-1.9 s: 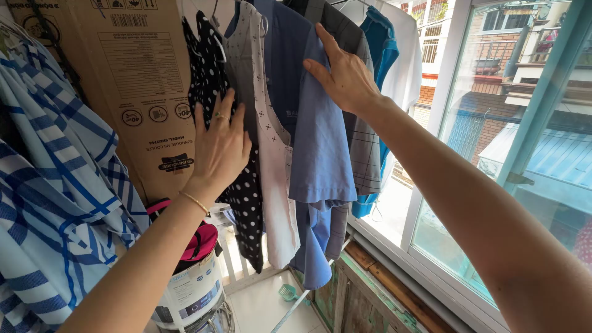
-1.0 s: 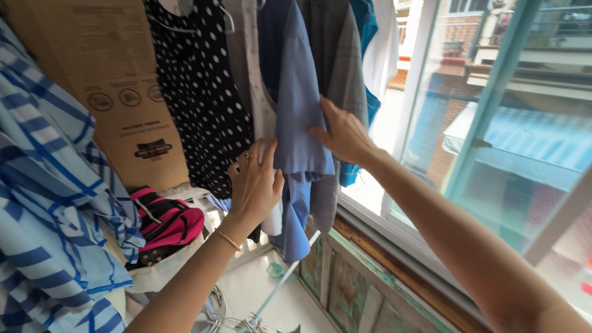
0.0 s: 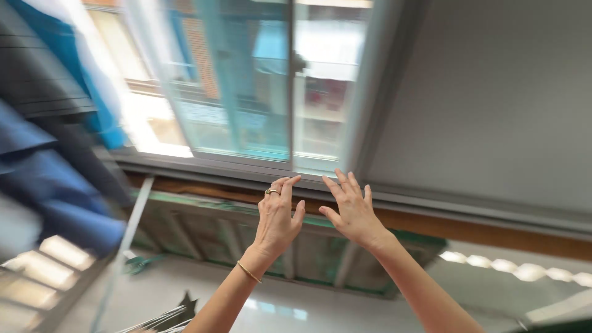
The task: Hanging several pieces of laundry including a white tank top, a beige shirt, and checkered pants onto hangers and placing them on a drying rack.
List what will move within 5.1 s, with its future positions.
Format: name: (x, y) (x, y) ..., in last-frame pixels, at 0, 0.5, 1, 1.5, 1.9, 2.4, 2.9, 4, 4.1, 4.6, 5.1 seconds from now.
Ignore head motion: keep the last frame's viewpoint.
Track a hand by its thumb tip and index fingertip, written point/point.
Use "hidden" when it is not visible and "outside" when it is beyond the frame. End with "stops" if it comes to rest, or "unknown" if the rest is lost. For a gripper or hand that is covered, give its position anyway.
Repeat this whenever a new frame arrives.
left hand: (302, 203)/(297, 177) (469, 224)/(468, 195) outside outside outside outside outside unknown
right hand: (322, 210)/(325, 177) (523, 245)/(544, 215) outside outside outside outside unknown

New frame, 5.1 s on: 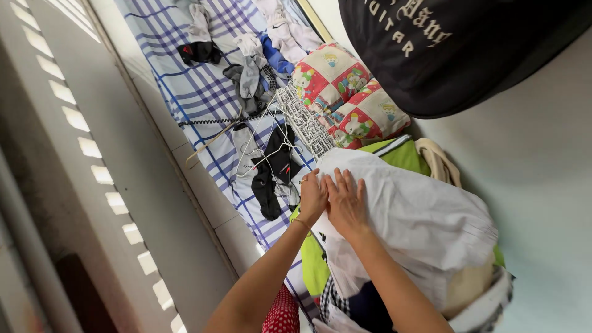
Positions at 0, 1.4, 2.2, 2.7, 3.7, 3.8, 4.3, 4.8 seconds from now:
white dotted tank top with striped trim: (476, 310) (476, 310) outside outside outside outside outside outside
white wire hanger: (282, 153) (376, 115) outside outside outside outside outside outside
left hand: (324, 177)/(317, 169) (341, 188)/(352, 177) (460, 332)/(466, 330) (454, 321)/(450, 308) outside outside outside outside
right hand: (328, 201)/(329, 176) (388, 138)/(388, 126) outside outside outside outside outside outside

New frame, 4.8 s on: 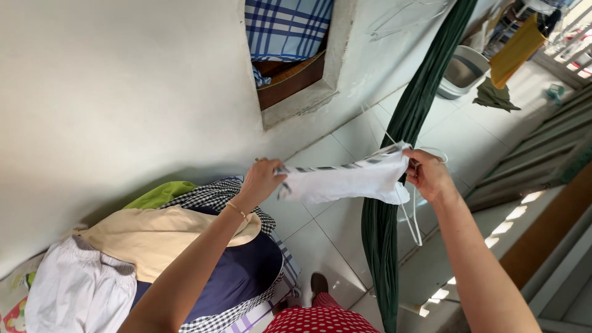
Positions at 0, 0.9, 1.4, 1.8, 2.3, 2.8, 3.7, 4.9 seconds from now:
white dotted tank top with striped trim: (344, 180) (333, 191) (324, 103) (313, 72) (309, 78) (308, 126) (316, 144) (304, 156)
white wire hanger: (405, 176) (411, 187) (441, 65) (451, 54) (468, 38) (429, 85) (438, 118) (393, 144)
left hand: (285, 176)/(282, 166) (270, 138)/(273, 134) (221, 13)/outside outside outside (233, 53)/(235, 39) (255, 75)/(260, 62) (255, 73)/(261, 60)
right hand: (407, 151)/(412, 159) (417, 145)/(413, 152) outside unknown

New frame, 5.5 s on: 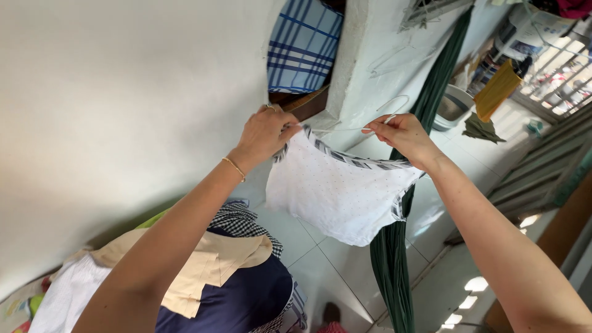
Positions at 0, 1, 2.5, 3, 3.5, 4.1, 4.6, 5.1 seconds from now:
white dotted tank top with striped trim: (338, 192) (434, 203) outside outside outside (571, 186) (555, 160) (588, 147)
white wire hanger: (365, 134) (479, 180) outside outside outside outside outside outside
left hand: (298, 128)/(294, 125) (442, 169)/(444, 170) outside outside outside outside outside outside
right hand: (371, 126)/(365, 131) (495, 175)/(478, 180) outside outside outside outside outside outside

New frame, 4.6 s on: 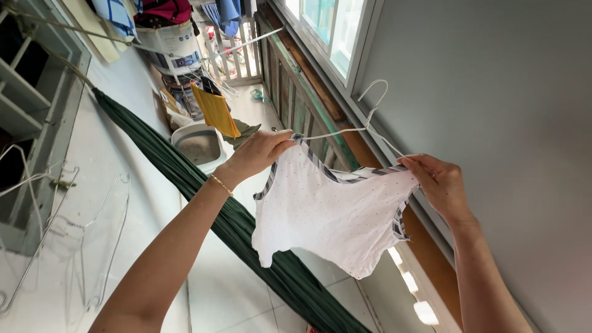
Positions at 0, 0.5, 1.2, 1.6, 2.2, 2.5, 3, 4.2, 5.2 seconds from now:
white dotted tank top with striped trim: (326, 213) (321, 164) (329, 152) (321, 150) (254, 105) (196, 66) outside outside outside
white wire hanger: (359, 134) (340, 99) (335, 76) (338, 59) (249, 2) outside outside outside outside
left hand: (294, 145)/(287, 141) (277, 117)/(270, 118) (264, 99)/(263, 98) (232, 84)/(227, 69) (181, 54)/(172, 39) (176, 47)/(164, 25) (157, 16)/outside outside outside
right hand: (409, 161)/(404, 158) (400, 136)/(397, 137) (400, 115)/(394, 116) (395, 96)/(388, 100) (327, 44)/(323, 50) (284, 12)/(284, 14) outside outside outside

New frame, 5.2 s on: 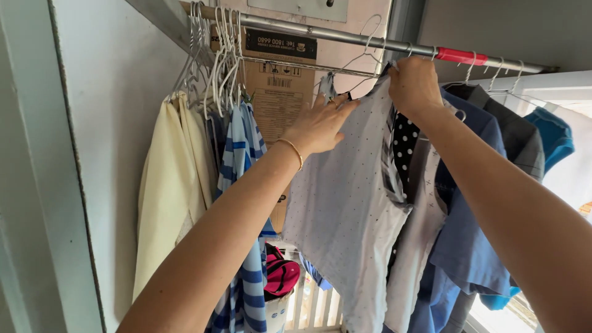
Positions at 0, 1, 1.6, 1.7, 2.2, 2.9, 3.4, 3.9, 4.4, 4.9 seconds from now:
white dotted tank top with striped trim: (347, 208) (340, 206) (332, 248) (332, 248) (332, 248) hidden hidden hidden hidden hidden
white wire hanger: (363, 67) (367, 79) (348, 102) (348, 102) hidden hidden hidden hidden hidden hidden
left hand: (339, 136)/(356, 100) (344, 142)/(362, 108) (371, 147)/(376, 144) (381, 160)/(386, 157) (464, 282)/(485, 278) outside unknown
right hand: (391, 70)/(398, 79) (376, 80)/(394, 104) (406, 122)/(412, 139) (415, 133)/(419, 149) (514, 305)/(532, 328) outside unknown

